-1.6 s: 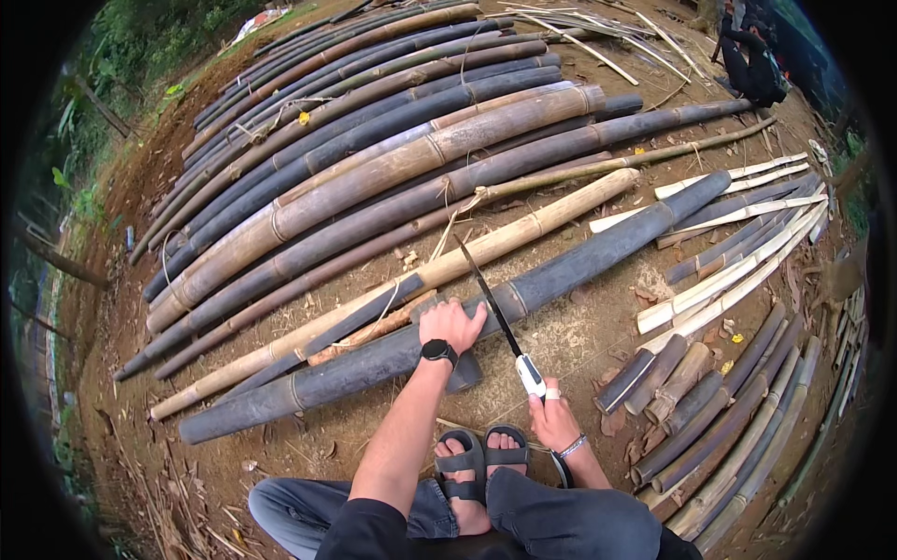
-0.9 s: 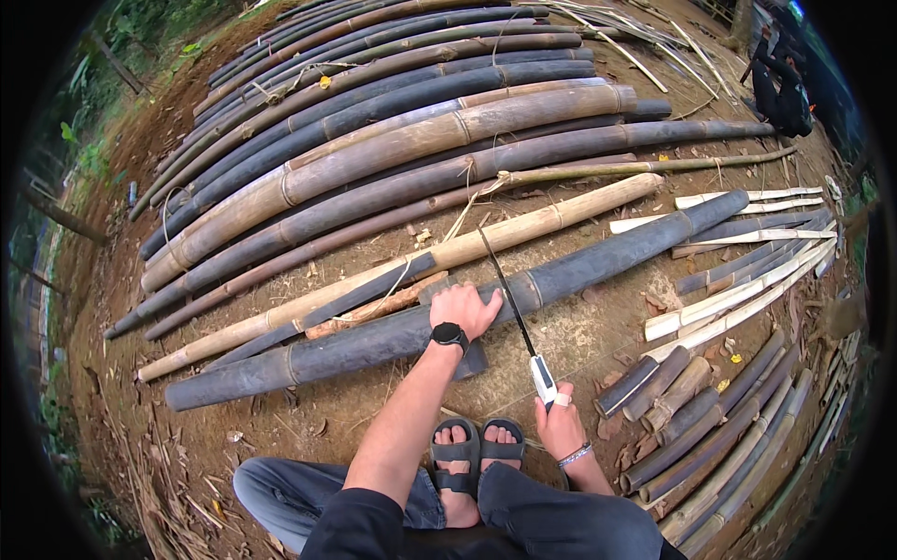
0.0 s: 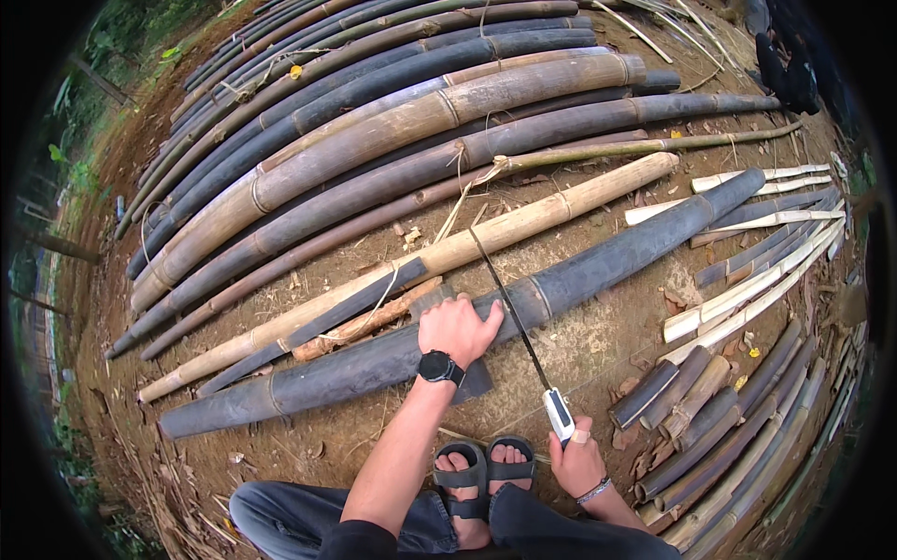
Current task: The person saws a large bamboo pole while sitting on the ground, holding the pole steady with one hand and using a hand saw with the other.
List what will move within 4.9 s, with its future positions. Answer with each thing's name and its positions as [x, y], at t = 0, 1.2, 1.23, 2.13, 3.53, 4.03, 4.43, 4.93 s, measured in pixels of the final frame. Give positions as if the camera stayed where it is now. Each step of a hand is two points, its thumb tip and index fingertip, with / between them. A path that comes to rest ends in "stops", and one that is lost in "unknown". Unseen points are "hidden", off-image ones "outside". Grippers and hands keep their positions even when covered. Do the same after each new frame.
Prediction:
curved hand saw with black blade and white handle: [527, 343] [525, 330] [524, 324] [519, 303] [517, 326] [518, 326] [519, 324] [513, 338]
right hand: [549, 435]/[573, 417] [542, 403]/[564, 390] [542, 400]/[564, 387] [544, 389]/[566, 374] [536, 399]/[559, 387] [537, 399]/[560, 386] [540, 398]/[562, 386] [532, 404]/[553, 392]

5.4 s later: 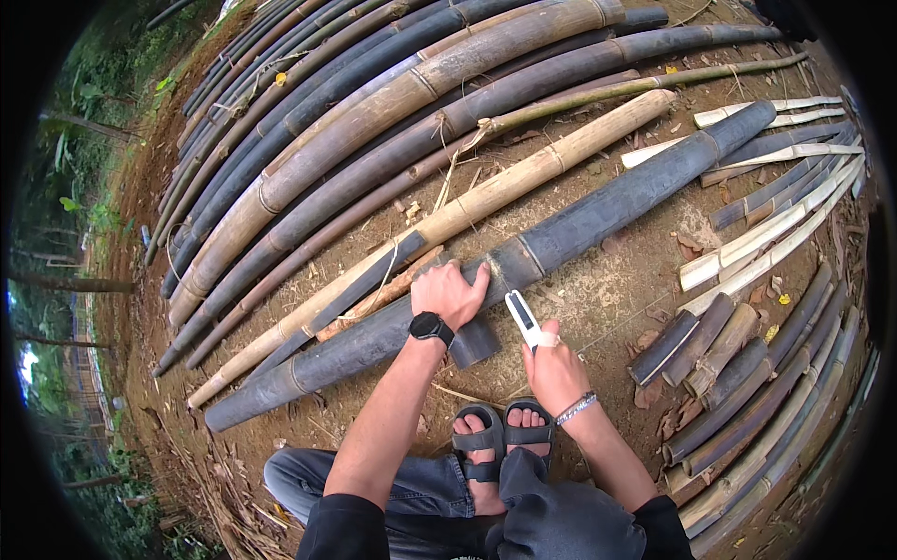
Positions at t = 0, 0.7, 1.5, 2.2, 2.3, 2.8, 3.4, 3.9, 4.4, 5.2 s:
curved hand saw with black blade and white handle: [496, 270] [517, 298] [511, 287] [521, 296] [521, 296] [522, 302] [523, 291] [528, 294] [509, 262] [524, 282]
right hand: [529, 354]/[549, 343] [541, 373]/[562, 361] [541, 369]/[563, 355] [552, 384]/[575, 366] [550, 385]/[575, 368] [552, 391]/[575, 377] [552, 370]/[574, 353] [555, 373]/[577, 354] [551, 350]/[572, 332] [554, 365]/[575, 350]

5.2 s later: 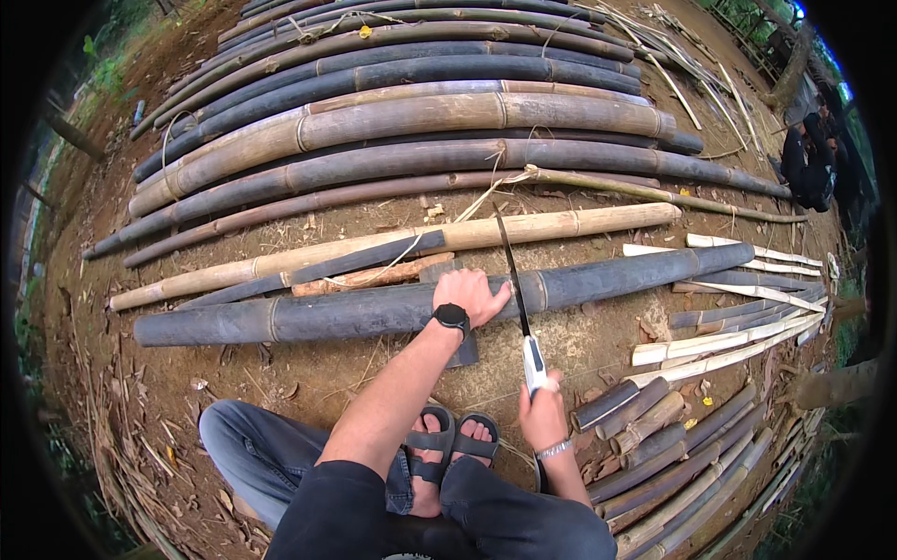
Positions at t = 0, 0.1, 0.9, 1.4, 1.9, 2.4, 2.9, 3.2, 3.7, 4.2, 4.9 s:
curved hand saw with black blade and white handle: [521, 308] [515, 305] [521, 311] [520, 325] [508, 290] [521, 314] [520, 324] [516, 315] [642, 317] [620, 321] [541, 318]
right hand: [525, 386]/[546, 378] [525, 388]/[547, 379] [526, 384]/[547, 375] [523, 395]/[546, 387] [520, 371]/[542, 362] [527, 385]/[548, 377] [522, 399]/[543, 388] [519, 393]/[542, 385] [587, 416]/[605, 411] [578, 421]/[594, 419] [543, 417]/[551, 405]

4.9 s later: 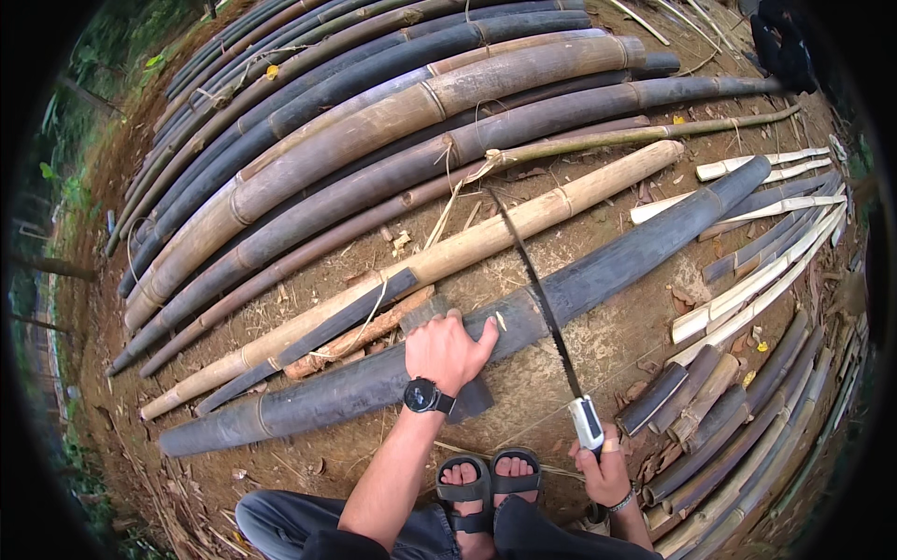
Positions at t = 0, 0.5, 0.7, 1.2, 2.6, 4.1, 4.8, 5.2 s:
curved hand saw with black blade and white handle: [555, 335] [524, 350] [527, 352] [527, 348] [491, 327] [559, 302] [542, 294] [533, 318]
left hand: [491, 321]/[455, 335] [494, 315]/[461, 330] [495, 311]/[464, 328] [502, 356]/[461, 312] [464, 350]/[435, 294] [512, 338]/[493, 301] [509, 342]/[485, 305] [503, 345]/[474, 305]
right hand: [579, 450]/[587, 431] [548, 443]/[571, 426] [550, 444]/[575, 431] [547, 432]/[572, 418] [511, 414]/[529, 397] [579, 386]/[600, 365] [583, 377]/[602, 359] [563, 408]/[585, 389]

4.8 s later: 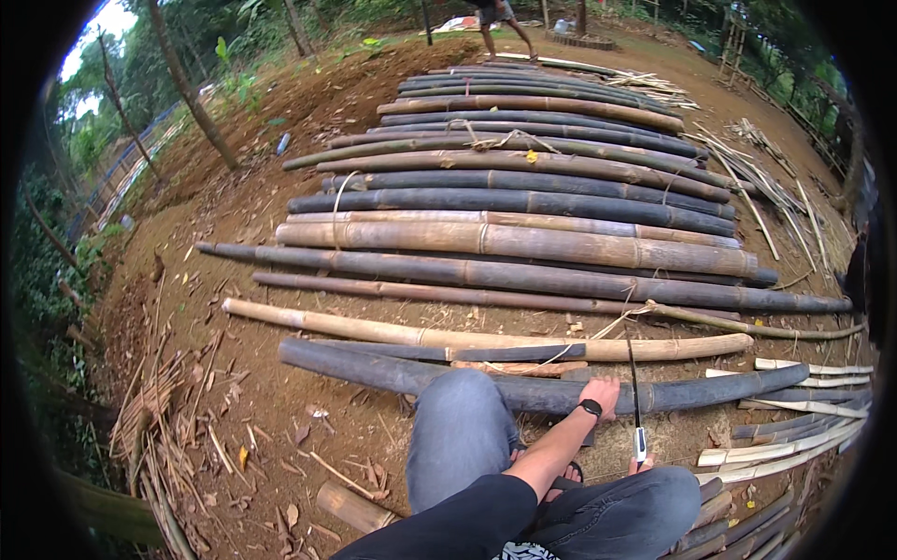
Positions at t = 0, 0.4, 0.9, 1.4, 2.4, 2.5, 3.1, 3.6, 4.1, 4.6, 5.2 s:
curved hand saw with black blade and white handle: [635, 399] [629, 407] [627, 422] [623, 402] [619, 430] [620, 433] [617, 432] [618, 407] [623, 421] [623, 434] [713, 402]
right hand: [634, 463]/[651, 455] [621, 471]/[638, 466] [618, 464]/[632, 465] [614, 455]/[629, 455] [612, 480]/[625, 481] [614, 486]/[626, 487] [605, 485]/[617, 486] [608, 460]/[623, 459] [611, 473]/[628, 473] [613, 492]/[623, 494] [655, 480]/[666, 478]

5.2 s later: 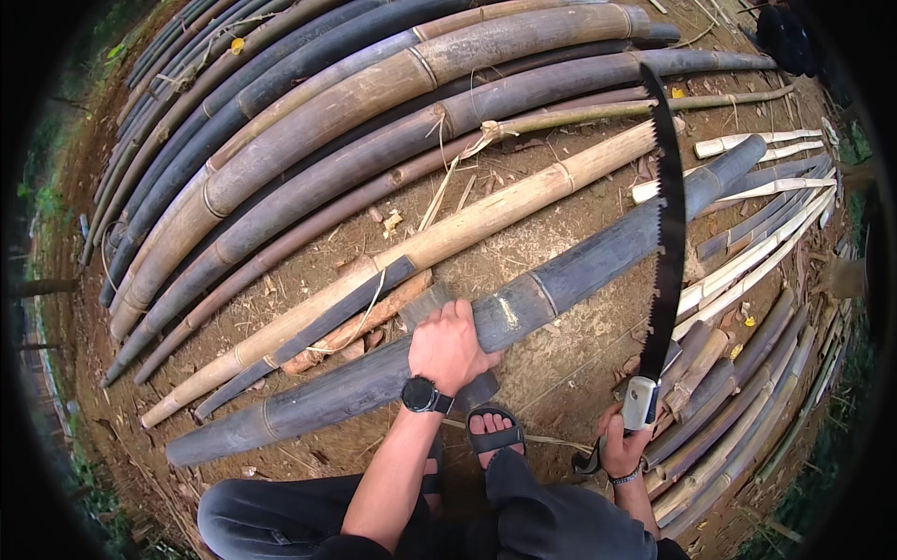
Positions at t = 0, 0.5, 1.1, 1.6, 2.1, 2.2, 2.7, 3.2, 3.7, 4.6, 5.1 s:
curved hand saw with black blade and white handle: [670, 259] [648, 279] [675, 269] [650, 267] [648, 263] [649, 260] [589, 276] [522, 337] [533, 326] [544, 331] [524, 282]
left hand: [496, 351]/[461, 317] [492, 354]/[465, 309] [493, 354]/[465, 307] [492, 355]/[466, 304] [493, 355]/[466, 305] [493, 356]/[465, 305] [495, 353]/[465, 304] [497, 351]/[465, 313] [501, 343]/[467, 309] [505, 340]/[474, 304] [506, 340]/[475, 305]
right hand: [612, 416]/[629, 399] [602, 431]/[620, 417] [606, 431]/[633, 402] [600, 427]/[627, 398] [594, 425]/[614, 406] [593, 424]/[614, 406] [577, 422]/[596, 407] [545, 432]/[563, 424] [549, 412]/[555, 415] [555, 407]/[566, 407] [544, 383]/[554, 373]

